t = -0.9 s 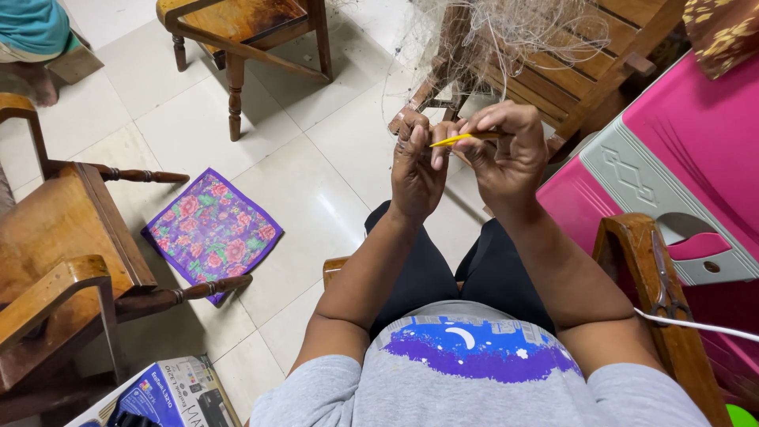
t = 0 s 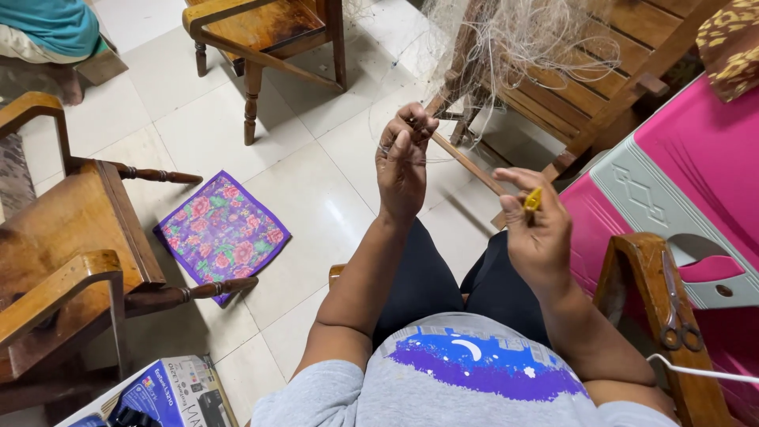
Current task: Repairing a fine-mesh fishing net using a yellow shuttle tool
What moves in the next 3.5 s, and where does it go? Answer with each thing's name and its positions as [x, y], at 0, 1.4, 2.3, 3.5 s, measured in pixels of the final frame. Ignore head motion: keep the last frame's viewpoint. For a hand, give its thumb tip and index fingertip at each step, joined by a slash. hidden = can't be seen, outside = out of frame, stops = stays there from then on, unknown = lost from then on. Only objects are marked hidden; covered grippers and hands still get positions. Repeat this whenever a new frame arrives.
yellow netting shuttle: [533, 203] [495, 209] [475, 256] [483, 252]
fine-mesh white fishing net: [510, 45] [534, 47] [528, 63] [529, 60]
left hand: [404, 134]/[411, 147] [416, 164]/[412, 170] [459, 155]/[437, 166] [474, 155]/[432, 167]
right hand: [503, 197]/[501, 175] [468, 197]/[456, 188] [451, 214]/[442, 196] [470, 205]/[460, 186]

